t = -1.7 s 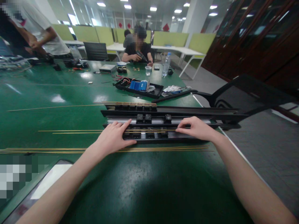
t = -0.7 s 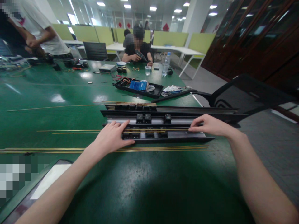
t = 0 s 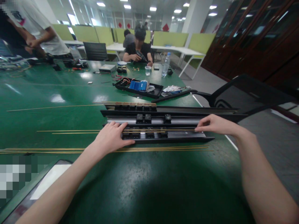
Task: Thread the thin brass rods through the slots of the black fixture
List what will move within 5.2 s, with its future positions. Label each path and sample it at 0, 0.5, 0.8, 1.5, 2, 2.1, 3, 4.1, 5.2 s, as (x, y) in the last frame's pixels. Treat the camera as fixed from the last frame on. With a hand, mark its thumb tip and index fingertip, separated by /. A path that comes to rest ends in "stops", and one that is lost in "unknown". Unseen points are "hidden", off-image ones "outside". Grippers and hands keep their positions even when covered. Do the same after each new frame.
left hand: (135, 140)/(127, 123) (134, 140)/(127, 123) (134, 140)/(127, 123) (136, 140)/(131, 125) (139, 140)/(132, 127) (139, 140)/(132, 128) (139, 140)/(132, 129) stops
right hand: (195, 130)/(198, 132) (200, 129)/(203, 132) (202, 129)/(204, 132) (172, 128)/(170, 128) (168, 129)/(168, 131) stops

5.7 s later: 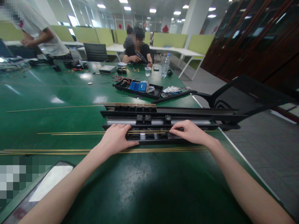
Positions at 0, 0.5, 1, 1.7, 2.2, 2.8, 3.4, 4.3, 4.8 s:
right hand: (170, 131)/(171, 134) (176, 131)/(179, 136) (187, 132)/(187, 136) (196, 131)/(198, 135) (185, 123)/(185, 125) (166, 130)/(169, 135) (168, 131)/(169, 136) (172, 131)/(173, 136) (177, 131)/(178, 136)

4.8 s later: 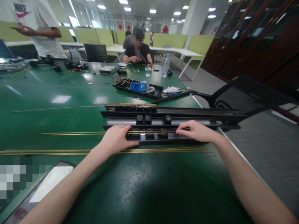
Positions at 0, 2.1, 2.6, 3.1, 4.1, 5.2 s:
right hand: (177, 132)/(178, 136) (194, 130)/(199, 135) (198, 128)/(207, 133) (196, 123)/(198, 128) (165, 127)/(171, 133) (178, 131)/(177, 133)

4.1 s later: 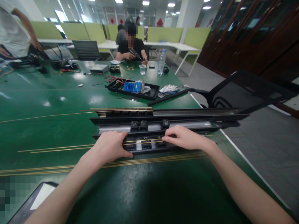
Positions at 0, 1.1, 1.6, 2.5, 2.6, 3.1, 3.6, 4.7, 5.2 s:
right hand: (162, 139)/(169, 144) (176, 142)/(175, 144) (191, 144)/(192, 143) (210, 141)/(209, 142) (211, 141)/(210, 142) (221, 138)/(219, 139) (232, 132)/(225, 134) (169, 143)/(165, 144) (175, 142)/(174, 143)

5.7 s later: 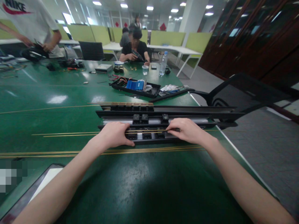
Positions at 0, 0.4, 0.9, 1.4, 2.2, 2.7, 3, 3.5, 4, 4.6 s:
right hand: (170, 131)/(168, 132) (170, 131)/(167, 132) (169, 131)/(165, 131) (165, 129)/(165, 132) (169, 130)/(168, 133) (176, 130)/(177, 134) (183, 130)/(183, 133) (191, 131)/(189, 132) (197, 130)/(196, 131) (200, 126)/(199, 129)

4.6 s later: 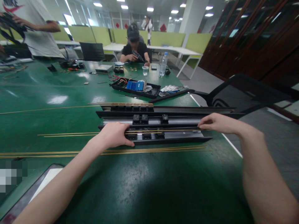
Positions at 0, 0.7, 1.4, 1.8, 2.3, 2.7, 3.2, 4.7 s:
right hand: (200, 126)/(198, 129) (165, 134)/(161, 132) (166, 131)/(165, 131) (166, 130)/(165, 131) (167, 132)/(166, 131) (166, 131)/(165, 132) (166, 131)/(164, 132) (170, 132)/(169, 134)

